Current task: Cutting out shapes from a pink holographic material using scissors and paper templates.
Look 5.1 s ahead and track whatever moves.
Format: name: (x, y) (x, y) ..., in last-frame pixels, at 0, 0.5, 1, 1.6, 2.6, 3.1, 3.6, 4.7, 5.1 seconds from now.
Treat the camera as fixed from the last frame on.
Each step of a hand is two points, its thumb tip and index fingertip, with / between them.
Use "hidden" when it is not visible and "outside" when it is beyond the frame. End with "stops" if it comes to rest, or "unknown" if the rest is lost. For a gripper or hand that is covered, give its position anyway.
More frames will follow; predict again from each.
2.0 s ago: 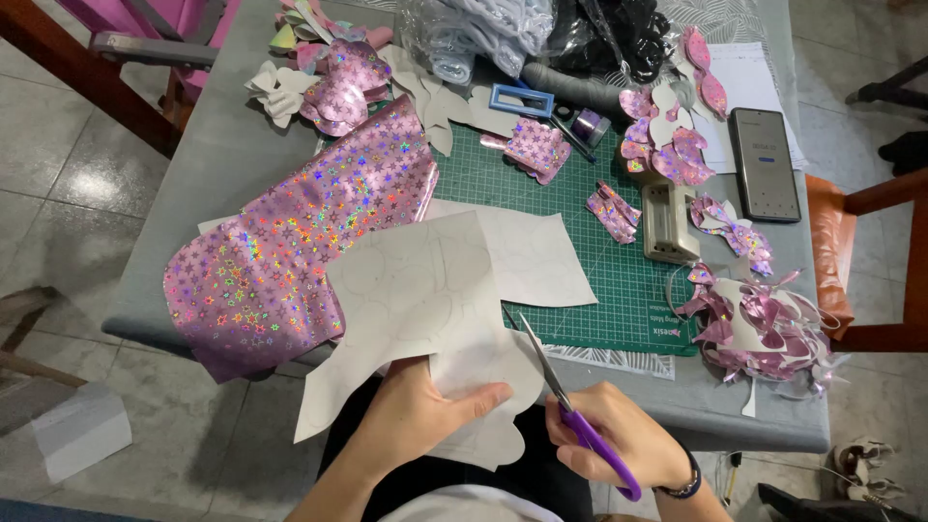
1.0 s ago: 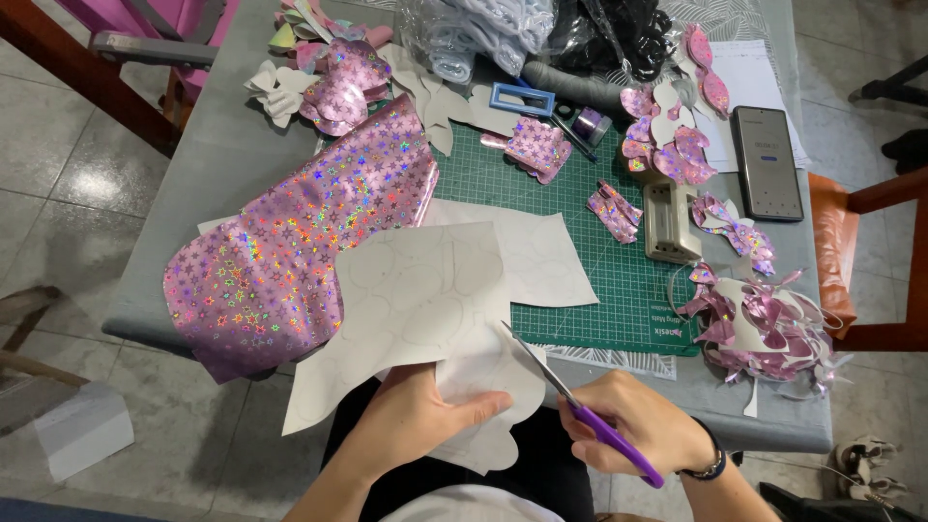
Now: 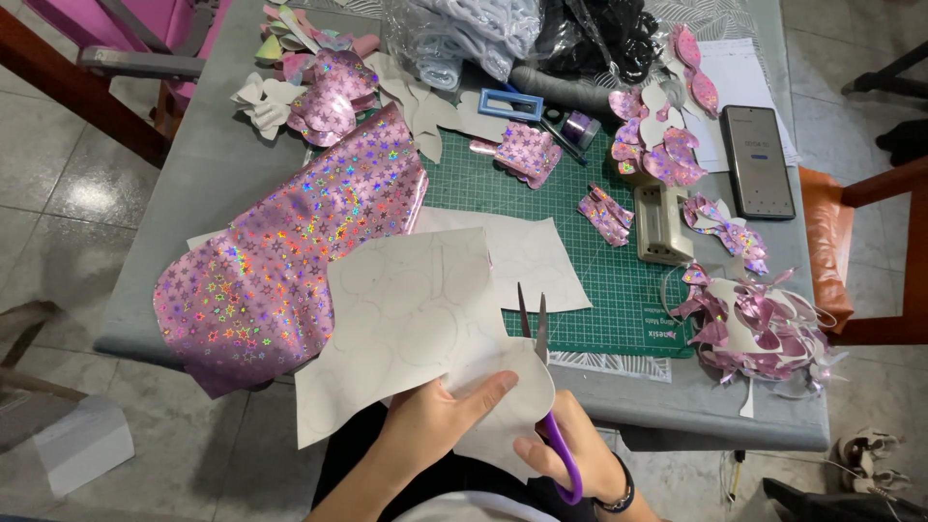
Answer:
purple-handled scissors: (545, 399) (544, 390) (559, 364) (608, 348) (544, 409) (537, 399) (541, 398) (482, 386) (463, 374)
pink holographic sheet with traced white backing: (418, 336) (416, 330) (419, 307) (358, 327) (448, 288) (451, 291) (449, 292) (394, 300) (367, 307)
left hand: (512, 375)/(479, 323) (513, 365)/(485, 319) (502, 352)/(483, 317) (427, 398)/(389, 352) (453, 356)/(462, 295) (455, 359)/(468, 295) (454, 357)/(465, 300) (407, 332)/(405, 366) (377, 315)/(348, 362)
right hand: (519, 442)/(520, 433) (512, 420)/(537, 433) (528, 403)/(551, 412) (581, 373)/(596, 354) (534, 472)/(549, 438) (523, 456)/(540, 430) (526, 453)/(548, 436) (471, 452)/(495, 422) (451, 438)/(478, 402)

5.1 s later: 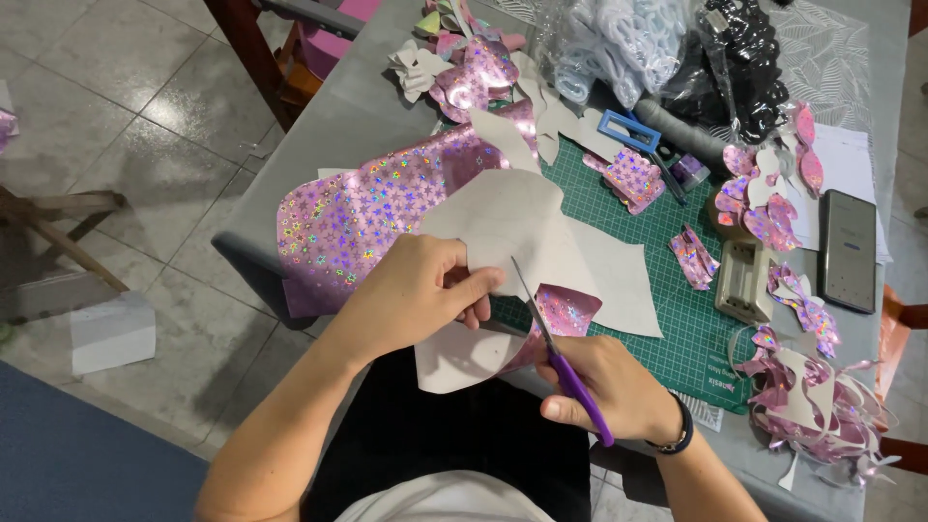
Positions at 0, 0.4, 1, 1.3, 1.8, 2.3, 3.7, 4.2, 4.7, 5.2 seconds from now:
purple-handled scissors: (557, 355) (563, 389) (654, 285) (687, 352) (595, 406) (559, 428) (551, 404) (553, 403) (553, 403) (562, 408)
pink holographic sheet with traced white backing: (496, 268) (483, 258) (538, 280) (559, 315) (560, 328) stops
left hand: (503, 278)/(466, 313) (439, 262)/(377, 282) (553, 194)/(579, 198) (558, 278)/(534, 298) (547, 316)/(563, 302) (545, 321)/(546, 314) (539, 345)/(543, 342) (541, 344)/(541, 346) (542, 343)/(546, 342) (523, 478)/(532, 440)
right hand: (544, 407)/(557, 387) (584, 455)/(583, 425) (564, 287)/(613, 303) (598, 352)/(636, 361) (568, 460)/(575, 443) (539, 470)/(549, 462) (536, 447)/(548, 445) (532, 443)/(549, 449) (529, 440)/(547, 449) (545, 455)/(558, 453)

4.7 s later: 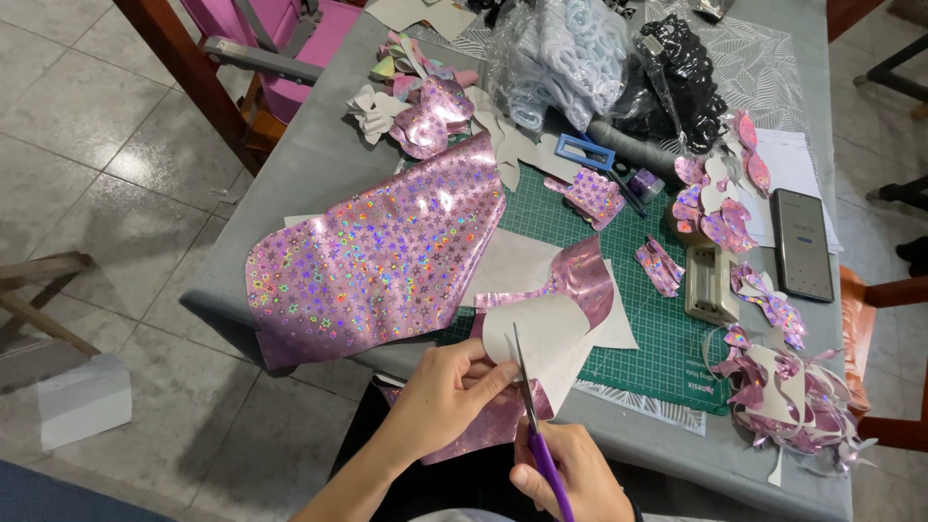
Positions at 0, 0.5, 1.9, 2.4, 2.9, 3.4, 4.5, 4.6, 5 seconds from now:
purple-handled scissors: (534, 428) (543, 432) (527, 425) (528, 427) (532, 421) (538, 426) (550, 431) stops
pink holographic sheet with traced white backing: (534, 348) (528, 352) (528, 346) (517, 330) (514, 326) (521, 330) (525, 335) stops
left hand: (517, 369)/(522, 367) (509, 510)/(516, 468) (512, 373)/(511, 378) (515, 373)/(489, 367) (514, 378)/(481, 372) (519, 384)/(499, 365) (522, 389)/(495, 351) (521, 388)/(494, 351) (522, 386)/(506, 341)
right hand: (512, 470)/(533, 476) (528, 484)/(544, 478) (512, 476)/(500, 468) (503, 472)/(503, 476) (519, 476)/(510, 472) (533, 490)/(520, 469) (554, 496)/(547, 484) (554, 494)/(555, 486) (548, 493)/(556, 489)

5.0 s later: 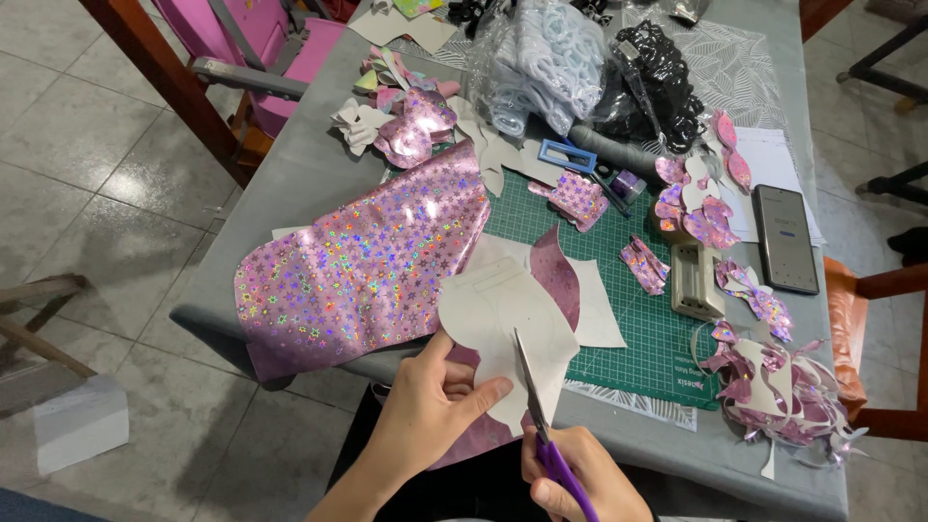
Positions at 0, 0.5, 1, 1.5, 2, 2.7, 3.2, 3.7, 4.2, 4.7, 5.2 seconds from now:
purple-handled scissors: (542, 429) (548, 423) (556, 427) (556, 424) (561, 425) (560, 424) (565, 422) (564, 421) (566, 421) (558, 424) (546, 431)
pink holographic sheet with traced white backing: (512, 334) (523, 335) (526, 337) (531, 339) (534, 340) (538, 346) (543, 349) (548, 350) (548, 351) (540, 347) (533, 347)
left hand: (508, 384)/(492, 341) (517, 385)/(498, 335) (517, 386)/(503, 334) (521, 389)/(509, 320) (521, 387)/(504, 337) (524, 393)/(517, 313) (528, 394)/(519, 309) (533, 400)/(533, 311) (532, 403)/(536, 317) (523, 381)/(518, 318) (520, 383)/(510, 375)
right hand: (533, 487)/(545, 485) (556, 491)/(562, 473) (556, 485)/(560, 476) (568, 490)/(565, 471) (563, 482)/(580, 473) (574, 492)/(573, 467) (570, 488)/(593, 463) (575, 485)/(592, 459) (571, 485)/(596, 463) (556, 481)/(577, 469) (528, 484)/(540, 489)

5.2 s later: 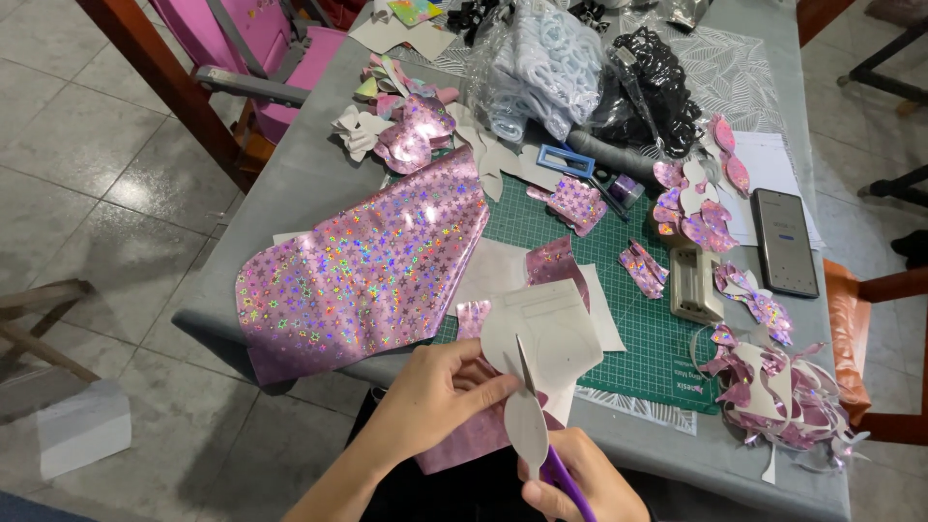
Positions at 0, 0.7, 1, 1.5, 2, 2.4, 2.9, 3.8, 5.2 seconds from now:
purple-handled scissors: (544, 435) (545, 437) (544, 436) (535, 422) (535, 418) (532, 413) (537, 413) (542, 403) (544, 403)
left hand: (517, 386)/(508, 379) (518, 391)/(513, 394) (520, 386)/(519, 390) (521, 364)/(521, 360) (524, 369)/(523, 372) (517, 366)/(523, 365) (522, 372)/(527, 371) (516, 364)/(507, 389) (515, 366)/(488, 399)
right hand: (525, 488)/(539, 493) (520, 475)/(543, 482) (517, 464)/(548, 481) (506, 463)/(519, 454) (500, 462)/(508, 455) (500, 461)/(513, 460) (512, 461)/(519, 454) (520, 460)/(532, 453) (521, 463)/(536, 460)

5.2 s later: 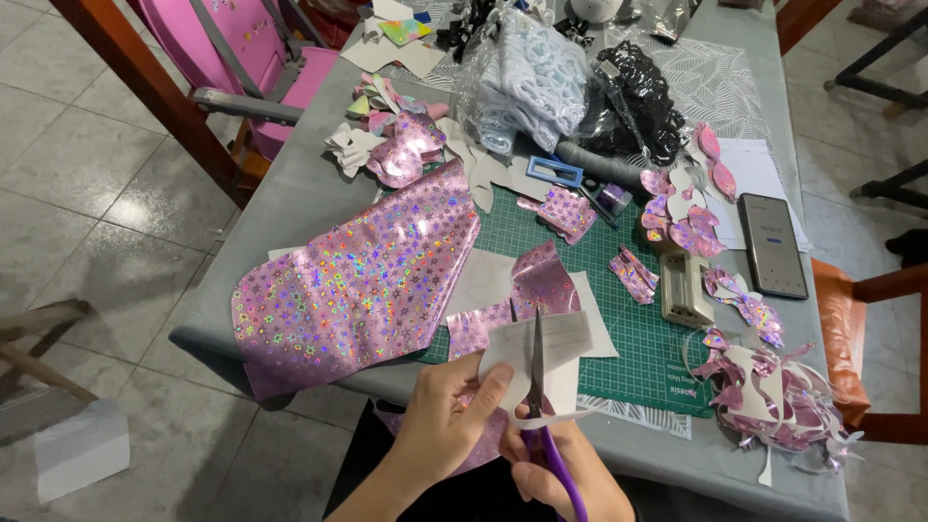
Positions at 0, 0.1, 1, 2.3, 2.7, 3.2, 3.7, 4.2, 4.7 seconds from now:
purple-handled scissors: (536, 409) (537, 413) (546, 416) (549, 413) (549, 409) (553, 407) (557, 409) (536, 409) (530, 408)
left hand: (506, 373)/(481, 406) (506, 373)/(482, 406) (511, 379)/(487, 408) (509, 369)/(471, 401) (514, 375)/(476, 403) (514, 375)/(473, 404) (517, 376)/(482, 407) (516, 364)/(518, 372) (513, 363)/(512, 373)
right hand: (514, 468)/(530, 466) (516, 467)/(535, 471) (531, 465)/(536, 461) (544, 460)/(543, 462) (539, 459)/(539, 447) (541, 450)/(538, 433) (546, 449)/(568, 448) (515, 458)/(509, 430) (495, 446)/(509, 463)

